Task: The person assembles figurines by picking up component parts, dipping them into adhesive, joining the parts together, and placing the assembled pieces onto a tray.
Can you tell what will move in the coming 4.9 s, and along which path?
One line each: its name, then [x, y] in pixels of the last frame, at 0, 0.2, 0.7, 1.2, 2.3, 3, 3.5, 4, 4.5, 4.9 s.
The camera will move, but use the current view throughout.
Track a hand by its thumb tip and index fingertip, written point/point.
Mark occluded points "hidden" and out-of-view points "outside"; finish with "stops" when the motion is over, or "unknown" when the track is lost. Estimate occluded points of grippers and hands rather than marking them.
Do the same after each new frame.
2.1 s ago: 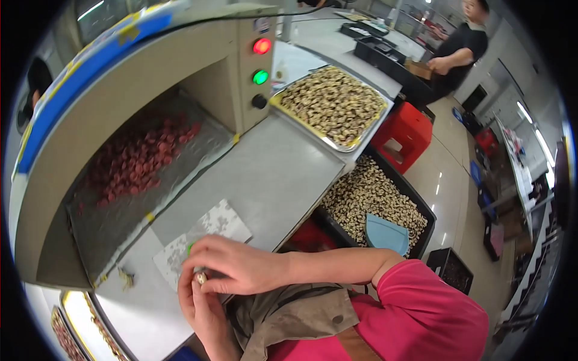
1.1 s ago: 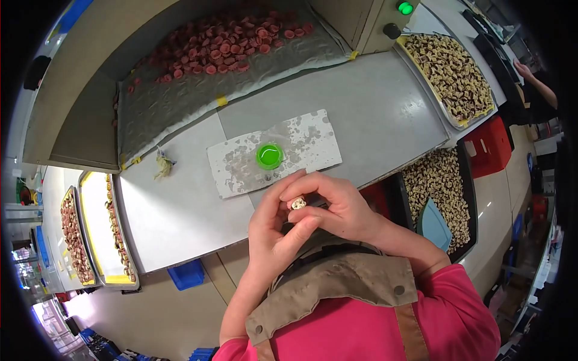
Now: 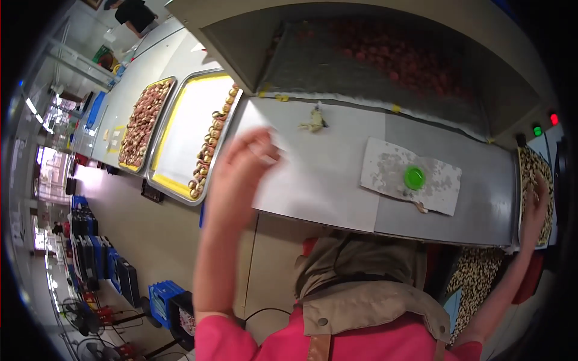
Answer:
cream and brown figurine part: hidden hidden hidden [477, 194] [463, 176] [412, 164] [414, 169] [416, 174] [419, 180] [403, 183]
left hand: [264, 146]/[267, 130] [195, 104]/[194, 101] [217, 101]/[221, 99] [392, 82]/[387, 72] [393, 180]/[398, 168] [383, 180]/[392, 167] [390, 183]/[393, 168] [386, 179]/[387, 165] [396, 179]/[405, 173] [392, 181]/[399, 174]
right hand: [531, 190]/[537, 175] [536, 210]/[540, 201] [536, 216]/[539, 212] [479, 201]/[482, 192] [469, 182]/[470, 169] [415, 169]/[415, 159] [412, 175]/[409, 164] [416, 173]/[414, 162] [425, 187]/[422, 173] [409, 190]/[411, 177]

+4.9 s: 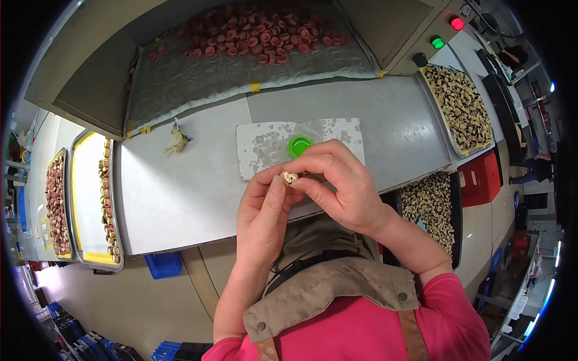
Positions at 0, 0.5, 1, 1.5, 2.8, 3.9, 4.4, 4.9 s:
cream and brown figurine part: [290, 177] [299, 180] [328, 199] [337, 205] [216, 212] hidden hidden hidden
pink cup-shaped base: [286, 179] [295, 181] [322, 195] [331, 203] hidden hidden hidden hidden
white glue squeeze bottle: hidden hidden hidden hidden hidden [446, 46] [446, 48] [433, 95]
left hand: [274, 180]/[284, 165] [285, 183]/[293, 165] [331, 219]/[309, 162] [343, 219]/[330, 180] [193, 214]/[202, 199] [252, 162]/[246, 109] [320, 166]/[309, 104] [287, 172]/[271, 109]
right hand: [299, 184]/[294, 168] [307, 187]/[304, 171] [324, 214]/[318, 188] [332, 215]/[329, 196] [436, 148]/[431, 123] [440, 46]/[453, 47] [440, 45]/[448, 51] [422, 107]/[423, 96]

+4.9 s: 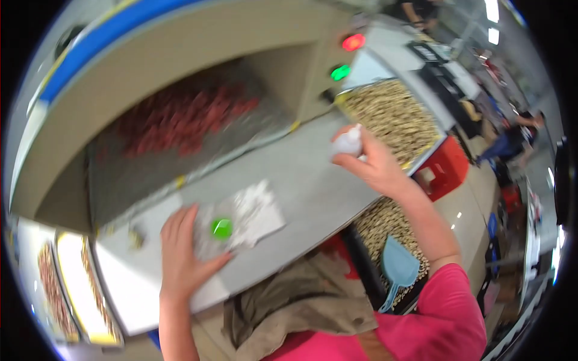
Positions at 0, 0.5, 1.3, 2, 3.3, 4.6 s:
white glue squeeze bottle: [348, 143] [252, 225] [255, 220] [380, 63] [353, 70] hidden
right hand: [339, 160]/[339, 145] [264, 235]/[259, 214] [269, 226]/[265, 209] [373, 63]/[380, 60] [376, 106]/[373, 101] [313, 219]/[308, 200]

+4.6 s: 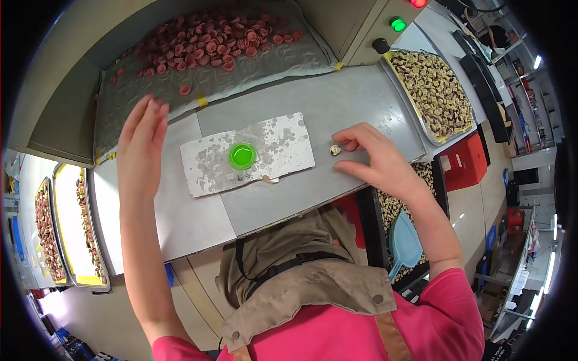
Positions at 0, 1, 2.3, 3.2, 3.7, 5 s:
cream and brown figurine part: [335, 150] [316, 152] [214, 190] [272, 212] [286, 204] [272, 217]
pink cup-shaped base: [155, 105] [213, 194] [216, 190] [266, 208] [280, 202] [267, 215]
left hand: [146, 108]/[150, 97] [198, 200]/[206, 176] [202, 197]/[217, 174] [259, 218]/[242, 172] [298, 221]/[281, 183] [258, 222]/[259, 183]
right hand: [343, 164]/[342, 140] [329, 155]/[322, 145] [230, 193]/[212, 181] [267, 226]/[260, 198] [281, 218]/[276, 195] [265, 232]/[261, 209]

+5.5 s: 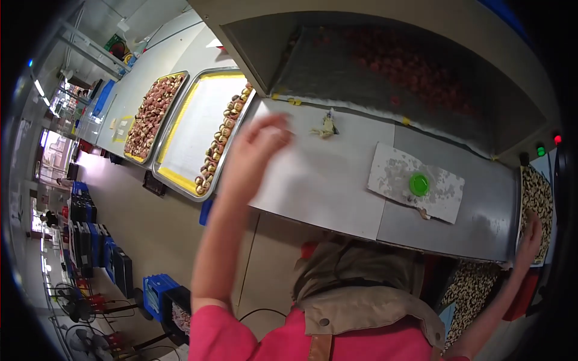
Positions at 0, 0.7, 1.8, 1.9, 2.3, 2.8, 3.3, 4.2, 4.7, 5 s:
cream and brown figurine part: hidden hidden [469, 197] [466, 196] [462, 192] [457, 193] [439, 179] [419, 178] [403, 188] [404, 186]
pink cup-shaped base: [396, 102] [396, 102] [393, 96] [392, 90] [395, 171] [391, 183] [386, 183] [401, 185] stops
left hand: [283, 131]/[286, 118] [227, 92]/[228, 95] [402, 103]/[400, 94] [401, 102]/[397, 94] [393, 168]/[397, 160] [382, 178]/[391, 171] [378, 179]/[386, 170] [394, 184]/[401, 177] [395, 184]/[403, 178] [394, 188]/[398, 175]
right hand: [532, 223]/[532, 213] [531, 226]/[532, 221] [473, 205]/[473, 194] [468, 204]/[468, 193] [464, 200]/[466, 190] [460, 201]/[462, 191] [447, 183]/[447, 174] [425, 184]/[423, 174] [408, 197]/[411, 182] [408, 195]/[413, 181]

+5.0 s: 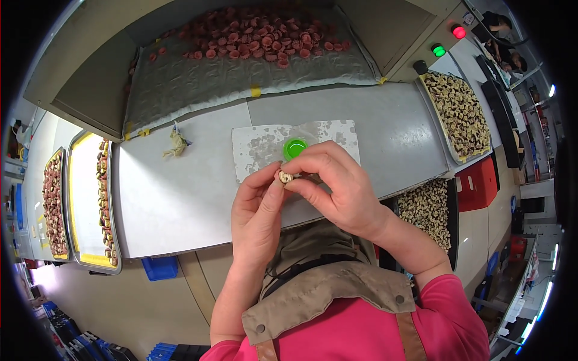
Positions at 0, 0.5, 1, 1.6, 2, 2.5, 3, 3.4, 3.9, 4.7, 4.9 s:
cream and brown figurine part: [286, 177] [313, 197] [332, 199] [350, 206] [307, 227] hidden hidden hidden hidden hidden hidden
pink cup-shaped base: [283, 179] [309, 195] [327, 197] [345, 204] [300, 225] hidden hidden hidden hidden hidden hidden
left hand: [274, 186]/[275, 164] [300, 196]/[291, 158] [346, 216]/[331, 177] [337, 207]/[333, 177] [294, 230]/[284, 198] [76, 144]/[81, 148] [90, 138]/[93, 145] [96, 131]/[102, 129] [125, 78]/[124, 76] [165, 52]/[158, 57] [180, 52]/[177, 53]
right hand: [295, 187]/[292, 168] [310, 216]/[307, 185] [327, 211]/[326, 191] [347, 221]/[341, 197] [330, 244]/[326, 188] [470, 130]/[471, 121] [472, 132]/[473, 125] [478, 133]/[480, 128] [395, 143]/[397, 132] [393, 148]/[393, 132] [394, 140]/[393, 129]

